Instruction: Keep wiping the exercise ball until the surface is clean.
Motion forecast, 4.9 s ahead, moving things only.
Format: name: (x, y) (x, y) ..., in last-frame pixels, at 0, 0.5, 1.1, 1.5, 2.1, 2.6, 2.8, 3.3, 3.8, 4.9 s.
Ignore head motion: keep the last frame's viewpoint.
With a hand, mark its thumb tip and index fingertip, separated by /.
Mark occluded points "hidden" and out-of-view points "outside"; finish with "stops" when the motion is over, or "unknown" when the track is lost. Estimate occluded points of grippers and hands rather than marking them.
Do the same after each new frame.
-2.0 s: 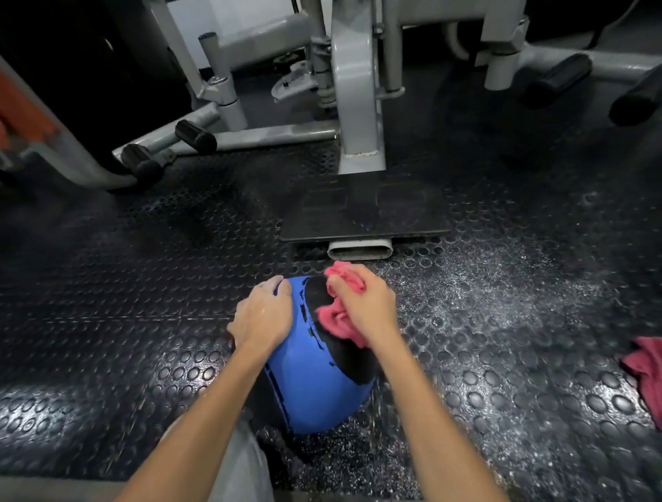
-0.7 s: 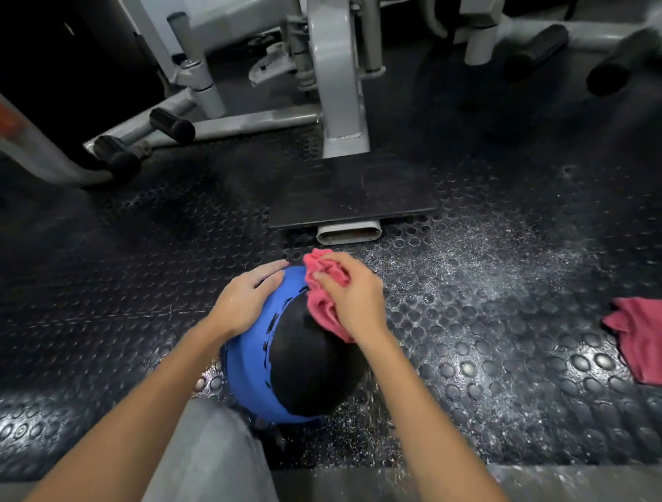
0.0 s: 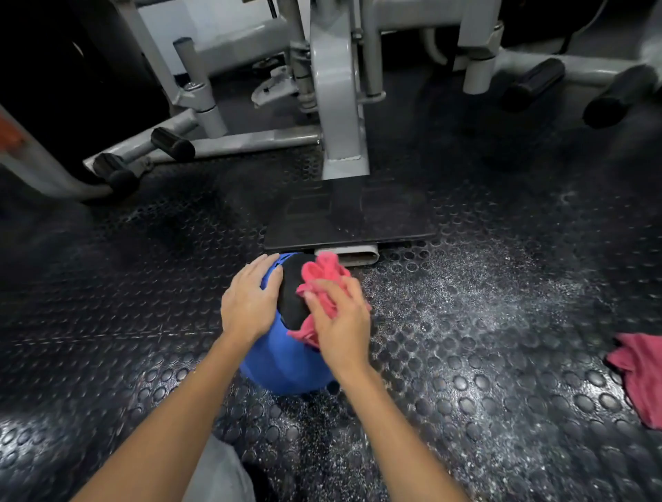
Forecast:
blue and black medicine ball: (295, 324) (289, 318) (276, 319) (274, 324) (290, 359) (294, 368) (307, 368) (285, 333) (276, 314) (278, 304)
pink cleaning cloth: (321, 293) (330, 291) (296, 293) (330, 306) (339, 295) (312, 301) (351, 305) (382, 297) (303, 309) (336, 322)
left hand: (277, 265)/(277, 251) (262, 260)/(267, 249) (227, 271)/(232, 262) (218, 293)/(216, 279) (236, 328)/(239, 317) (283, 314)/(259, 297) (309, 330)/(291, 296) (275, 304)/(268, 273) (255, 258)/(256, 249) (253, 247)/(247, 240)
right hand: (305, 292)/(306, 285) (317, 282)/(315, 277) (278, 294)/(276, 288) (325, 286)/(320, 281) (324, 271)/(332, 246) (297, 291)/(295, 279) (344, 284)/(337, 274) (378, 268)/(373, 259) (283, 318)/(281, 307) (336, 306)/(335, 298)

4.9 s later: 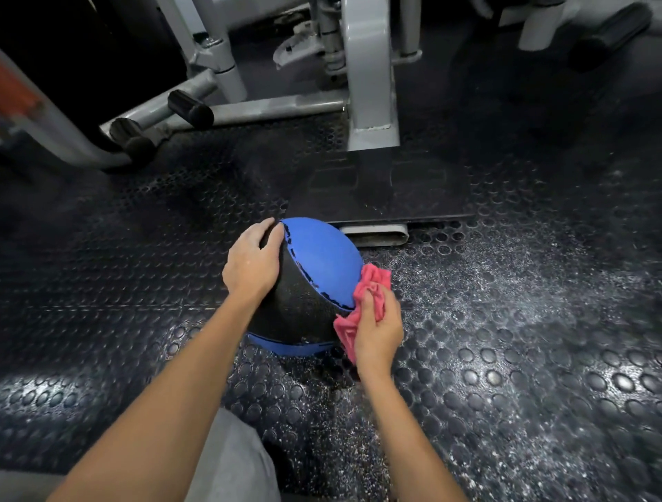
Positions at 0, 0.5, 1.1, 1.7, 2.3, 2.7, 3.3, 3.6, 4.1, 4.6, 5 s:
blue and black medicine ball: (302, 287) (305, 280) (305, 279) (295, 286) (255, 319) (254, 318) (254, 318) (254, 320) (259, 318) (280, 330) (298, 327)
pink cleaning cloth: (364, 308) (344, 249) (318, 265) (306, 293) (292, 301) (280, 319) (272, 340) (308, 298) (287, 321) (340, 312) (311, 287)
left hand: (276, 224)/(269, 216) (296, 221)/(281, 209) (287, 220)/(270, 213) (263, 233)/(249, 226) (218, 256)/(205, 255) (208, 263)/(198, 260) (213, 259)/(201, 257) (213, 262)/(201, 259) (216, 260)/(201, 257) (233, 295)/(242, 267) (248, 281)/(242, 261)
right hand: (364, 291)/(363, 282) (337, 246)/(333, 238) (303, 271)/(295, 268) (300, 306)/(291, 296) (264, 315)/(275, 284) (261, 328)/(260, 313) (243, 345)/(237, 330) (292, 281)/(300, 267) (268, 330)/(269, 318) (324, 301)/(323, 291) (285, 291)/(294, 273)

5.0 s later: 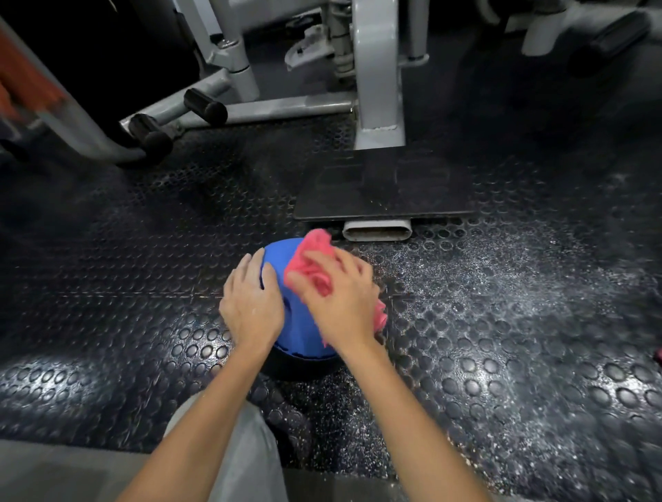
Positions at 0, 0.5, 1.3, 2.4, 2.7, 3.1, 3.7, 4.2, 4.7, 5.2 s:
blue and black medicine ball: (306, 307) (317, 303) (330, 318) (288, 283) (298, 289) (312, 272) (341, 312) (368, 305) (395, 305) (401, 302)
pink cleaning cloth: (320, 269) (340, 266) (398, 301) (328, 270) (357, 261) (346, 248) (421, 284) (461, 273) (466, 290) (467, 267)
left hand: (260, 264)/(255, 247) (291, 252)/(290, 234) (316, 289)/(319, 263) (276, 222)/(273, 212) (293, 244)/(287, 222) (300, 205)/(291, 203) (357, 309)/(365, 256) (421, 248)/(387, 229) (422, 235)/(417, 226) (408, 233)/(411, 219)
right hand: (296, 270)/(304, 256) (317, 253)/(321, 256) (398, 261)/(390, 275) (313, 250)/(319, 229) (348, 231)/(346, 225) (332, 252)/(333, 236) (419, 258)/(413, 256) (462, 245)/(458, 235) (458, 283)/(454, 272) (457, 244)/(456, 241)

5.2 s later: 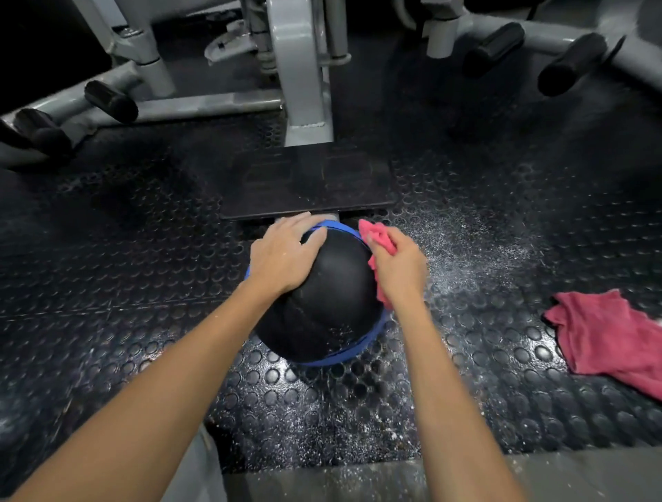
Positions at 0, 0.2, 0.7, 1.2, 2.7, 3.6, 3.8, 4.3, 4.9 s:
blue and black medicine ball: (321, 293) (308, 286) (312, 278) (309, 282) (254, 309) (214, 308) (213, 307) (208, 308) (216, 307)
pink cleaning cloth: (379, 254) (344, 248) (343, 302) (353, 294) (339, 289) (282, 293) (223, 278) (202, 271) (197, 272)
left hand: (320, 225)/(325, 211) (294, 217)/(298, 209) (298, 208)/(296, 203) (296, 216)/(296, 208) (187, 263)/(192, 246) (137, 274)/(149, 252) (138, 274)/(147, 252) (125, 283)/(133, 261) (165, 268)/(161, 246)
right hand: (368, 233)/(368, 230) (333, 248)/(333, 237) (327, 312)/(330, 294) (344, 296)/(348, 283) (334, 259)/(335, 252) (279, 270)/(283, 264) (199, 289)/(201, 279) (182, 276)/(185, 274) (172, 269)/(176, 269)

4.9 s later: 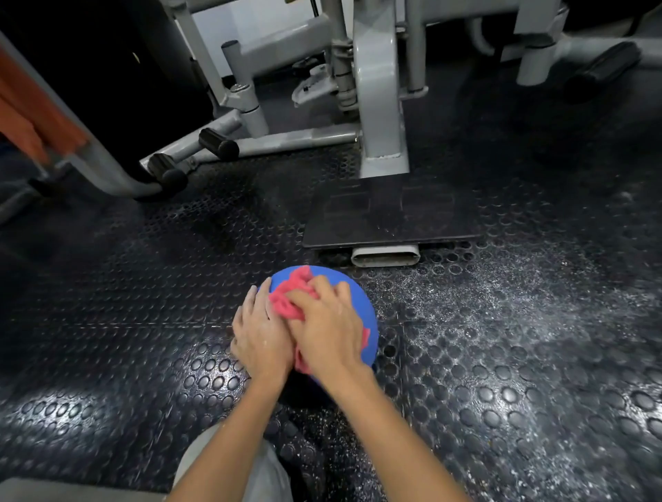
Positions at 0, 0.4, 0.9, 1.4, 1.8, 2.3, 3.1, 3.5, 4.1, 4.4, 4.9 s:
blue and black medicine ball: (311, 336) (323, 336) (331, 368) (340, 374) (345, 381) (359, 398) (335, 321) (336, 313) (348, 290) (344, 283) (313, 308)
pink cleaning cloth: (299, 303) (383, 313) (388, 332) (391, 322) (373, 307) (408, 330) (383, 283) (404, 295) (393, 250) (375, 302) (400, 344)
left hand: (267, 296)/(263, 275) (295, 293)/(294, 272) (297, 303)/(284, 291) (322, 318)/(312, 292) (341, 335)/(328, 300) (377, 379)/(368, 340) (326, 264)/(327, 251) (331, 251)/(329, 240) (348, 248)/(335, 228) (329, 232)/(320, 223) (275, 298)/(246, 305)
right hand: (280, 300)/(280, 298) (386, 285)/(383, 294) (380, 301)/(379, 311) (383, 292)/(384, 296) (355, 294)/(357, 288) (396, 300)/(394, 298) (368, 264)/(374, 269) (394, 273)/(393, 282) (386, 230)/(386, 248) (366, 311)/(369, 295) (403, 329)/(400, 320)

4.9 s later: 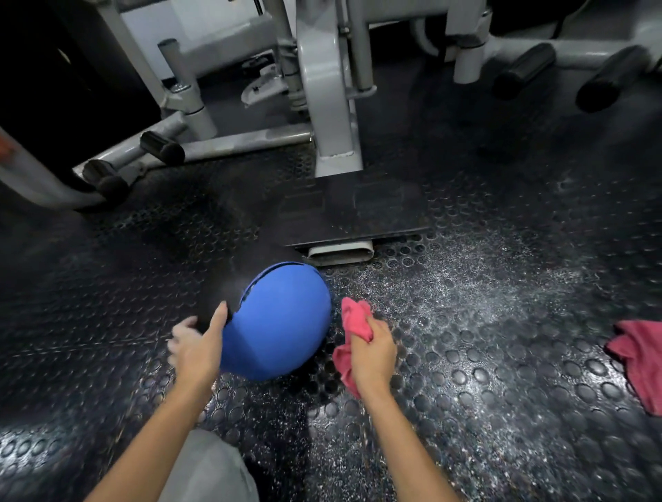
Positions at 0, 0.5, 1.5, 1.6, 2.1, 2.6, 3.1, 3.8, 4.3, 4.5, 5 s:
blue and black medicine ball: (265, 312) (242, 357) (262, 366) (262, 370) (262, 369) (278, 367) (282, 365) (291, 365) (298, 342) (313, 335) (318, 345)
pink cleaning cloth: (353, 340) (288, 301) (278, 314) (287, 314) (292, 306) (314, 303) (341, 319) (326, 309) (346, 300) (370, 293) (376, 314)
left hand: (222, 304)/(194, 314) (207, 289)/(201, 287) (246, 297)/(247, 283) (240, 308)/(245, 289) (229, 316)/(238, 291) (276, 317)/(283, 284) (230, 312)/(220, 302) (254, 312)/(251, 290) (274, 273)/(273, 261) (299, 266)/(295, 254) (300, 281)/(298, 266)
right hand: (355, 324)/(353, 316) (263, 305)/(272, 292) (253, 309)/(257, 302) (261, 313)/(262, 303) (268, 300)/(271, 296) (291, 293)/(291, 288) (317, 301)/(320, 298) (305, 305)/(307, 299) (329, 290)/(328, 285) (353, 283)/(354, 280) (354, 306)/(357, 298)

